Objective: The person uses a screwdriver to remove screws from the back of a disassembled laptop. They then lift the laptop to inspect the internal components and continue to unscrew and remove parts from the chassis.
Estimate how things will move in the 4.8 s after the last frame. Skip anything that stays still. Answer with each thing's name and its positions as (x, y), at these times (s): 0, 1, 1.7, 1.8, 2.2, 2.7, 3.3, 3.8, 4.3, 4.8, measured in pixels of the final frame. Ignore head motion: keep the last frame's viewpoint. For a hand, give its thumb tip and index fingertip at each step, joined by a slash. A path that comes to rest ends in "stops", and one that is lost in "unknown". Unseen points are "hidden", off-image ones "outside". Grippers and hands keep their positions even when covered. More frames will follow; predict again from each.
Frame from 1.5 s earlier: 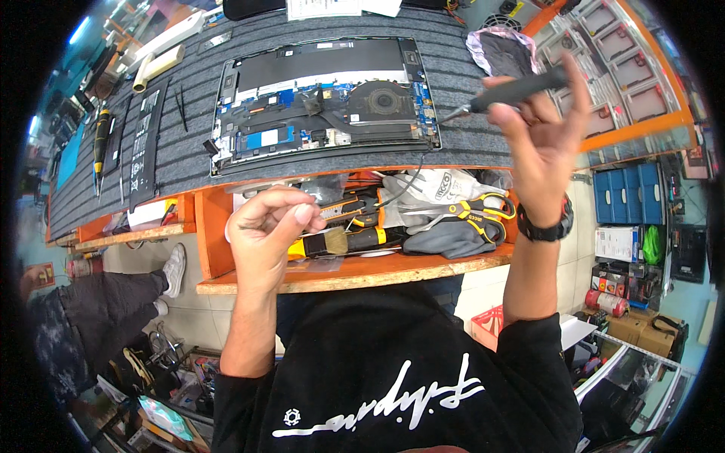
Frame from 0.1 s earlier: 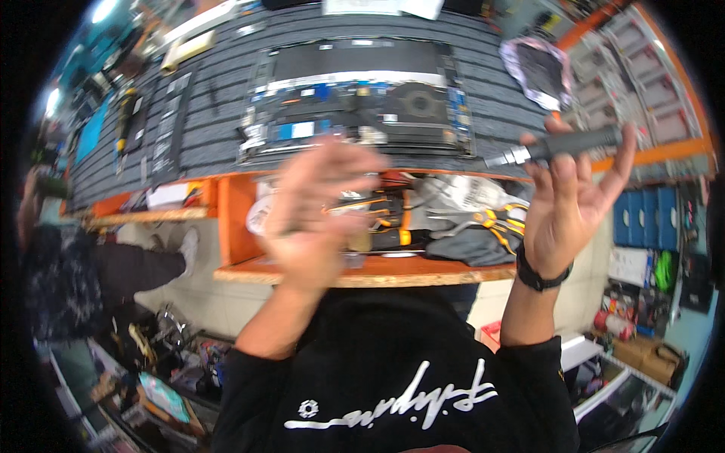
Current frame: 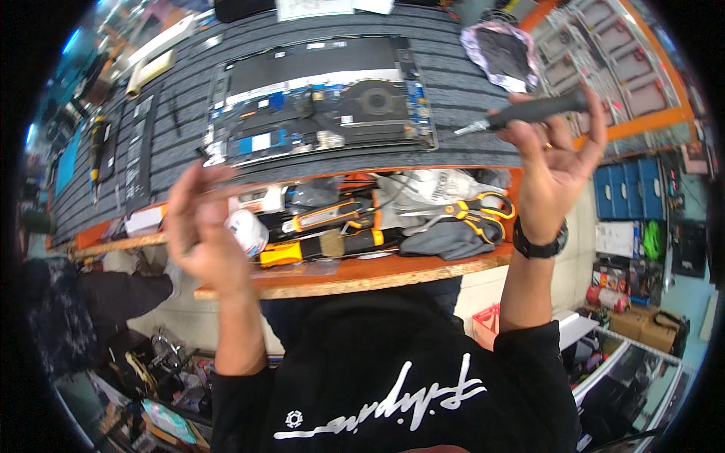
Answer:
dark grey screwdriver: (532, 111) (471, 103) (473, 107) (465, 103) (468, 109) (473, 112) (468, 111) (461, 112) (460, 112) (280, 129)
left hand: (207, 202)/(190, 164) (225, 185)/(181, 161) (159, 108)/(136, 92) (161, 81)/(141, 66) (202, 53)/(194, 52) (203, 48)/(195, 48) (148, 126)/(152, 120) (168, 222)/(170, 212) (184, 217)/(189, 208) (185, 199)/(196, 182)
right hand: (515, 127)/(580, 88) (457, 130)/(493, 71) (482, 113)/(482, 91) (475, 92)/(482, 75) (468, 109)/(490, 94) (489, 114)/(488, 88) (488, 113)/(482, 84) (469, 118)/(466, 91) (472, 110)/(473, 93) (306, 141)/(282, 101)

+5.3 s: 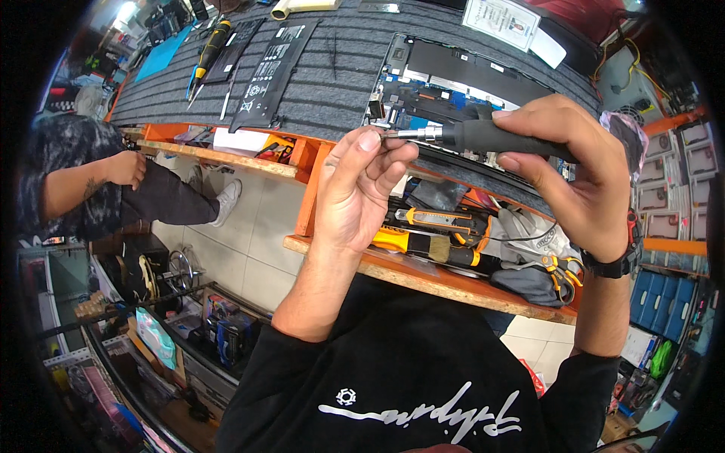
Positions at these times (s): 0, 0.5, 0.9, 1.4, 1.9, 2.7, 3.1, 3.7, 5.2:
dark grey screwdriver: (481, 136) (464, 105) (399, 87) (388, 79) (380, 77) (371, 88) (367, 94) (378, 107) (364, 74)
tiny laptop screw: (382, 134) (404, 127) hidden hidden hidden hidden hidden hidden hidden
left hand: (356, 137)/(376, 128) (347, 135)/(344, 116) (371, 146)/(366, 113) (362, 147)/(363, 135) (364, 145)/(365, 135) (367, 147)/(362, 128) (369, 150)/(361, 123) (337, 34)/(339, 13) outside
right hand: (511, 161)/(504, 122) (485, 113)/(474, 85) (422, 89)/(414, 73) (404, 81)/(406, 69) (396, 78)/(398, 72) (384, 80)/(376, 65) (380, 73)/(375, 53) (387, 99)/(402, 70) (385, 73)/(372, 47)

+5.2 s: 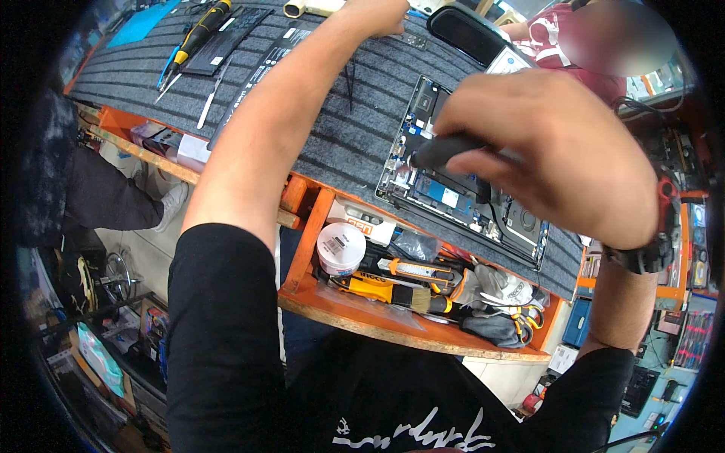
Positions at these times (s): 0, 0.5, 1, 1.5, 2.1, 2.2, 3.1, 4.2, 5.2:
dark grey screwdriver: (442, 151) (516, 169) (505, 223) (496, 184) (433, 161) (431, 161) (412, 172) (417, 171) (409, 163)
tiny laptop screw: hidden (390, 121) (384, 186) (376, 172) (387, 191) (385, 191) hidden hidden hidden
left hand: (392, 21)/(387, 16) (373, 123)/(377, 119) (361, 184)/(370, 178) (359, 185)/(370, 163) (381, 199)/(388, 166) (382, 200)/(389, 166) (382, 199)/(386, 165) (391, 199)/(395, 165) (381, 206)/(389, 164)
right hand: (464, 158)/(464, 126) (528, 202)/(535, 162) (516, 252)/(530, 217) (521, 208)/(513, 169) (451, 168)/(436, 142) (449, 168)/(433, 142) (426, 175)/(414, 154) (433, 167)/(460, 133) (431, 180)/(456, 150)

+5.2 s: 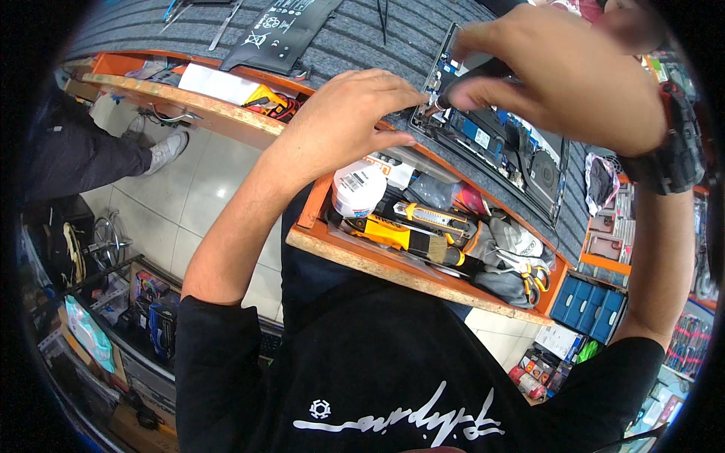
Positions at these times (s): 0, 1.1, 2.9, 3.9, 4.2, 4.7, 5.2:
dark grey screwdriver: (464, 84) (448, 63) (572, 213) (573, 215) (580, 212) stops
orange wooden tool drawer: (433, 234) (433, 234) (433, 234) (433, 234) (433, 234) (433, 234) (421, 257)
black laptop ribbon cable connector: hidden hidden (418, 100) (435, 108) (432, 111) (437, 112) (422, 113)
left hand: (407, 141)/(419, 98) (381, 139)/(394, 98) (401, 118)/(399, 104) (421, 109)/(416, 100) (419, 116)/(415, 103) (424, 121)/(422, 98) (384, 283)/(397, 249)
right hand: (492, 101)/(510, 81) (486, 62)/(511, 47) (575, 224)/(578, 217) (577, 227)/(581, 220) (579, 191)/(588, 176) (517, 139)/(513, 112) (499, 329)/(523, 309)

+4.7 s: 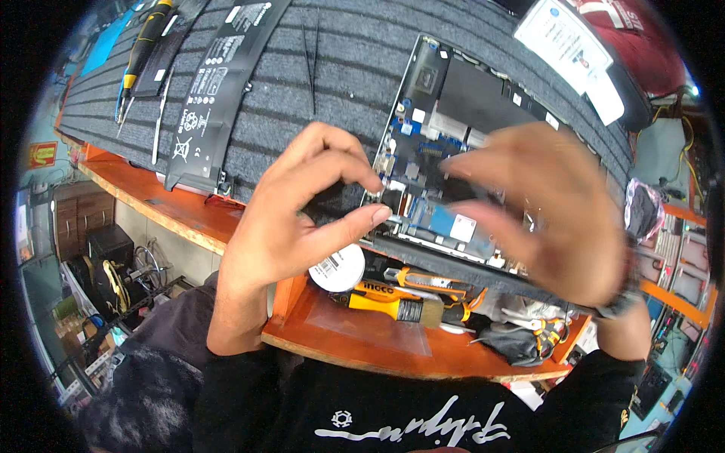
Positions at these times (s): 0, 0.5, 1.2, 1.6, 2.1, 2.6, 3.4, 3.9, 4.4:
orange wooden tool drawer: (425, 317) (433, 300) (456, 272) (460, 302) stops
left hand: (378, 214)/(370, 184) (346, 375)/(358, 349) (186, 137)/(206, 137) (253, 151)/(254, 159) (267, 144)/(265, 151) (266, 151)/(260, 153) (283, 152)/(274, 155) (286, 154)/(279, 153) (280, 161)/(278, 158)
right hand: (513, 229)/(508, 191) (506, 376)/(535, 359) (425, 301)/(426, 295) (447, 305)/(447, 300) (483, 317)/(480, 312) (494, 300)/(490, 293) (491, 238)/(487, 231) (489, 244)/(485, 236) (494, 276)/(490, 266)

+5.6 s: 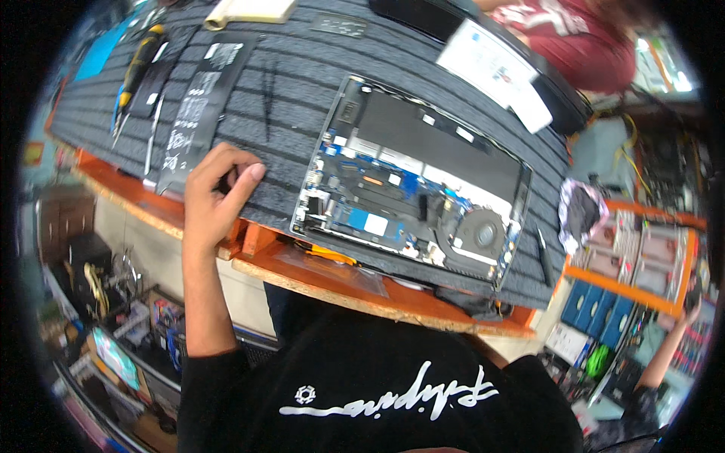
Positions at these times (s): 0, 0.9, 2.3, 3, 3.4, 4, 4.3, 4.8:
black laptop ribbon cable connector: (314, 207) (314, 207) (331, 199) stops
left hand: (259, 168)/(254, 166) (297, 187)/(302, 168) (327, 195)/(326, 182) stops
right hand: (438, 300)/(436, 291) (393, 350)/(399, 344) (354, 187)/(360, 178) stops

